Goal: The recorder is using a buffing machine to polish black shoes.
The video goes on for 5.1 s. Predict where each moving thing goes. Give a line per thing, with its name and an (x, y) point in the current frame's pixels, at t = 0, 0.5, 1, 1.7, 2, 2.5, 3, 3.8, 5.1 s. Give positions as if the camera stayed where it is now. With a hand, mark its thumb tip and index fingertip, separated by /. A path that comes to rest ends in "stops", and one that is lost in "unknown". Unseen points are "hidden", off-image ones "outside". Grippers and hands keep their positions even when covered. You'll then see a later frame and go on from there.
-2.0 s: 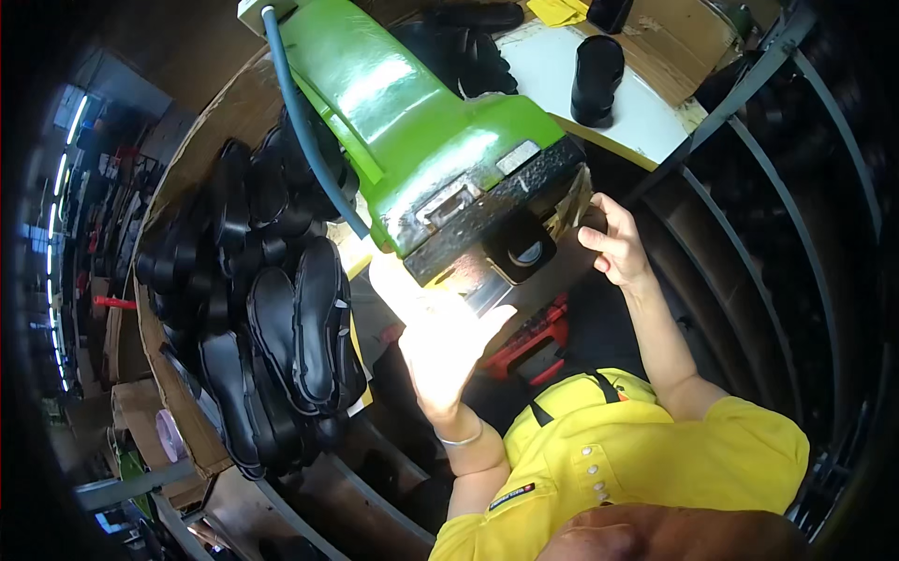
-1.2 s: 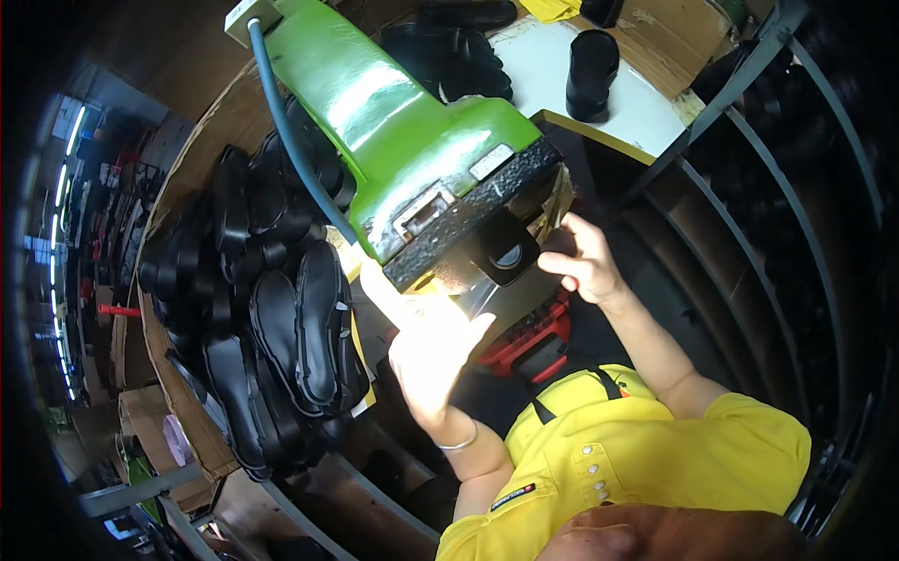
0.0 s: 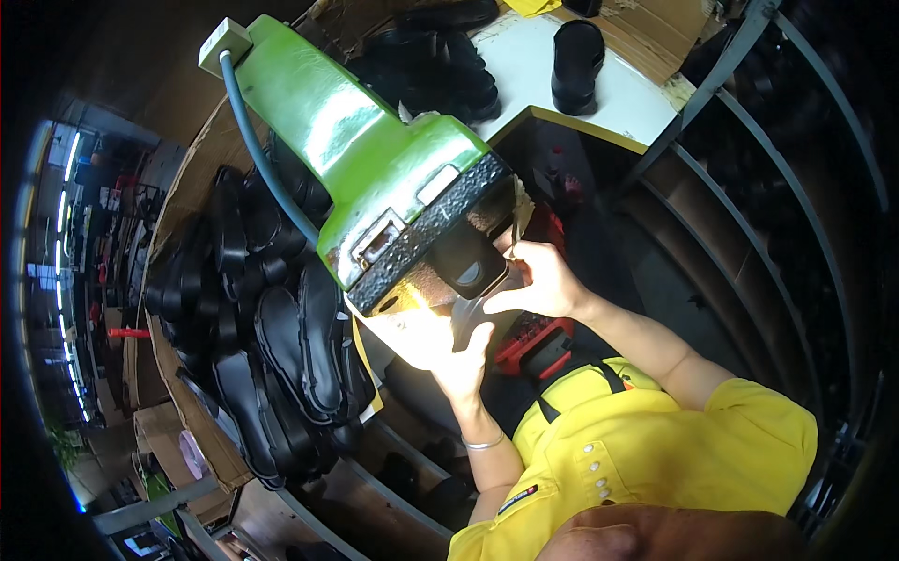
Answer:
black shoe sole: (485, 309) (523, 306) (548, 253) (537, 250) (564, 212) (554, 221) (511, 281) (510, 280) (484, 303)
left hand: (477, 318)/(462, 324) (506, 299)/(486, 302) (492, 298)/(466, 290) (480, 308)/(452, 308) (520, 266)/(464, 269) (498, 280)/(463, 288) (460, 335)/(437, 322) (483, 302)/(408, 292) (484, 342)/(441, 331)
right hand: (490, 306)/(498, 272) (558, 331)/(538, 306) (594, 207)/(588, 177) (585, 224)/(585, 164) (618, 169)/(612, 125) (607, 173)/(597, 128) (550, 243)/(547, 187) (540, 253)/(539, 198) (508, 297)/(518, 239)

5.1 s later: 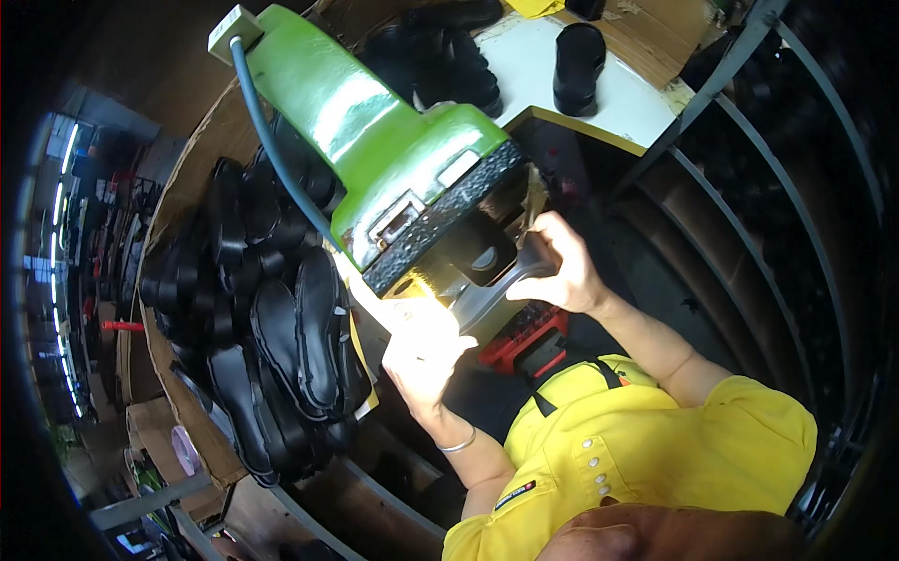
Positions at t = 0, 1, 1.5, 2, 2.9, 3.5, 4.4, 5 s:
black shoe sole: (485, 299) (506, 275) (484, 306) (494, 307) (475, 309) (476, 304) (485, 292) (491, 302)
left hand: (484, 338)/(441, 326) (480, 300)/(443, 299) (430, 333)/(430, 321) (426, 322)/(435, 316) (413, 323)/(407, 321) (410, 315)/(397, 319) (488, 314)/(433, 289) (459, 318)/(445, 306)
right hand: (508, 293)/(519, 236) (541, 255)/(541, 209) (510, 309)/(510, 259) (525, 324)/(522, 269) (515, 298)/(514, 253) (501, 306)/(507, 268) (517, 294)/(515, 257) (506, 317)/(499, 265)

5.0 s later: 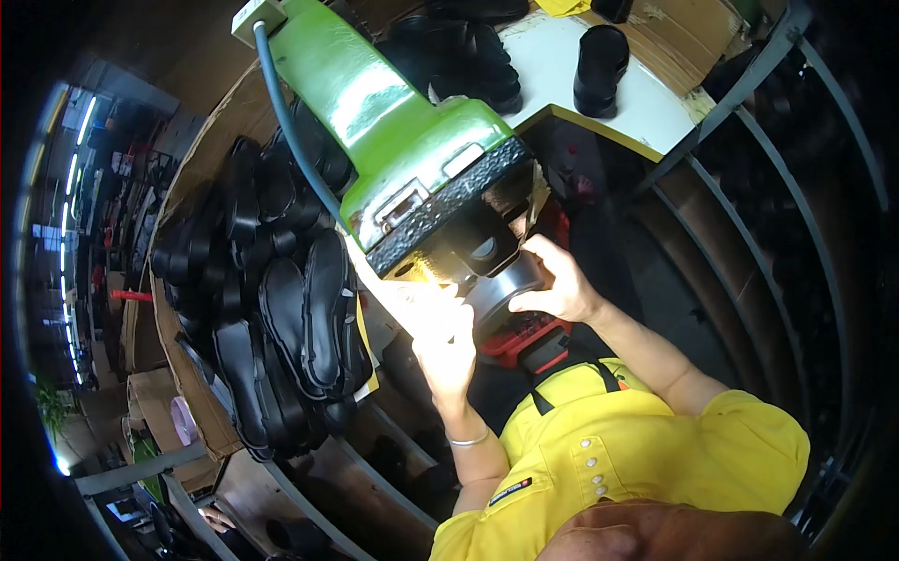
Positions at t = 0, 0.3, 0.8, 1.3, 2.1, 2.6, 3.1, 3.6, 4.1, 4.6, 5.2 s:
black shoe sole: (496, 295) (510, 290) (504, 280) (495, 295) (675, 110) (668, 94) stops
black shoe sole: (600, 70) (600, 70) (600, 70) (600, 70) (600, 70) (608, 57) (620, 69) (626, 81) stops
black shoe sole: (479, 8) (479, 8) (479, 8) (479, 8) (479, 8) (479, 8) (479, 8) (492, 8) (574, 219) (524, 281) (549, 258)
left hand: (464, 308)/(451, 295) (469, 288)/(468, 281) (512, 301)/(471, 275) (498, 313)/(469, 307) (537, 300)/(523, 288) (569, 289)/(561, 279) (565, 284)/(557, 277) (533, 296)/(523, 289) (530, 307)/(505, 277) (544, 281)/(511, 276) (516, 291)/(485, 276)
right hand: (511, 311)/(508, 259) (522, 316)/(513, 261) (529, 285)/(523, 245) (504, 305)/(504, 258) (698, 173)/(699, 161) (582, 99)/(591, 85) (613, 125)/(610, 114) (469, 27)/(466, 23) (605, 249)/(588, 228) (532, 347)/(516, 319) (616, 239)/(618, 213)

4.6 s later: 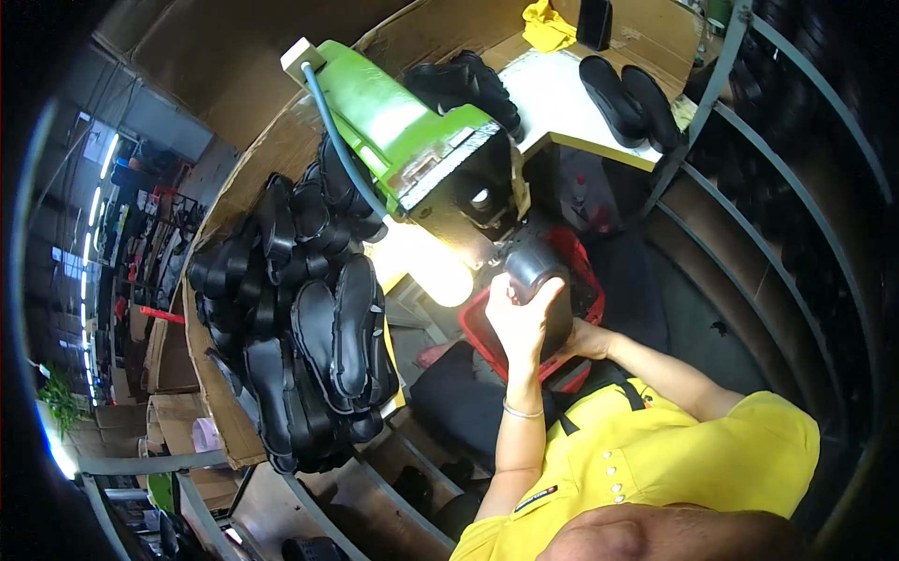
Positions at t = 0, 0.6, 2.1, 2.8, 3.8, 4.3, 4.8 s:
black shoe sole: (539, 290) (560, 265) (540, 272) (498, 315) (514, 300) (516, 295) (508, 301)
left hand: (556, 283)/(526, 281) (531, 294)/(502, 283) (502, 314)/(468, 286) (453, 371)/(438, 356) (501, 315)/(485, 319) (497, 306)/(478, 298) (511, 316)/(488, 313)
right hand: (553, 359)/(537, 334) (620, 243)/(620, 221) (593, 220)/(592, 195) (541, 283)/(540, 259) (533, 273)/(532, 248) (531, 284)/(530, 252) (510, 301)/(509, 265)

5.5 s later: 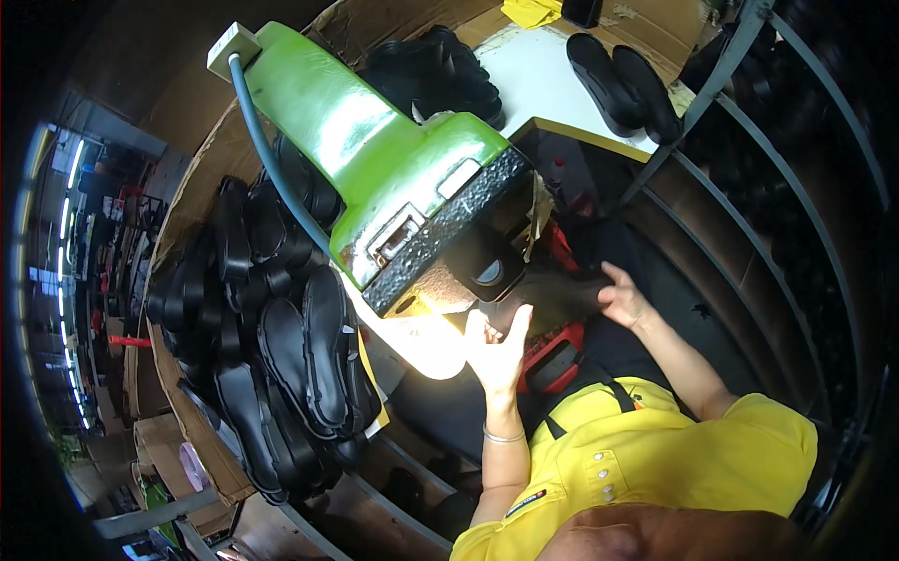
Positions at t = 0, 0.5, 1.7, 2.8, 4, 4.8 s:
black shoe sole: (545, 299) (541, 256) (520, 291) (486, 314) (498, 309) (488, 309)
left hand: (524, 310)/(504, 301) (487, 319)/(460, 313) (491, 316)/(453, 322) (443, 352)/(416, 341) (455, 340)/(454, 322) (483, 335)/(442, 333)
right hand: (602, 296)/(590, 266) (594, 215)/(582, 167) (548, 276)/(546, 226) (516, 321)/(514, 264) (526, 325)/(521, 271) (516, 320)/(510, 266)

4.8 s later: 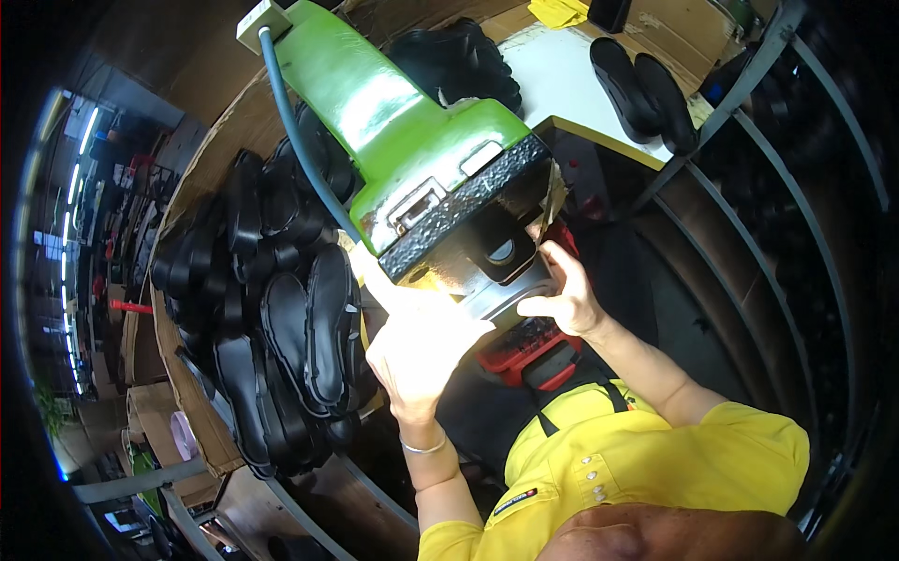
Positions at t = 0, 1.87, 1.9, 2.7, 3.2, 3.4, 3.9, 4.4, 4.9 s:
black shoe sole: (494, 299) (509, 297) (509, 296) (509, 299) (564, 292) (680, 114) (667, 91) (678, 101) (678, 101)
black shoe sole: hidden hidden hidden hidden (504, 58) (504, 58) (504, 58) (504, 57) (580, 335)
left hand: (487, 323)/(447, 318) (491, 321)/(463, 310) (489, 318)/(463, 307) (518, 322)/(477, 307) (531, 330)/(496, 310) (536, 301)/(523, 290) (508, 336)/(510, 330) (430, 323)/(437, 319) (566, 340)/(537, 317)
right hand: (521, 312)/(520, 259) (520, 321)/(521, 268) (523, 316)/(524, 265) (514, 322)/(521, 262) (585, 319)/(573, 268) (728, 170)/(734, 162) (684, 131)/(673, 118) (453, 69)/(454, 42) (592, 360)/(578, 320)

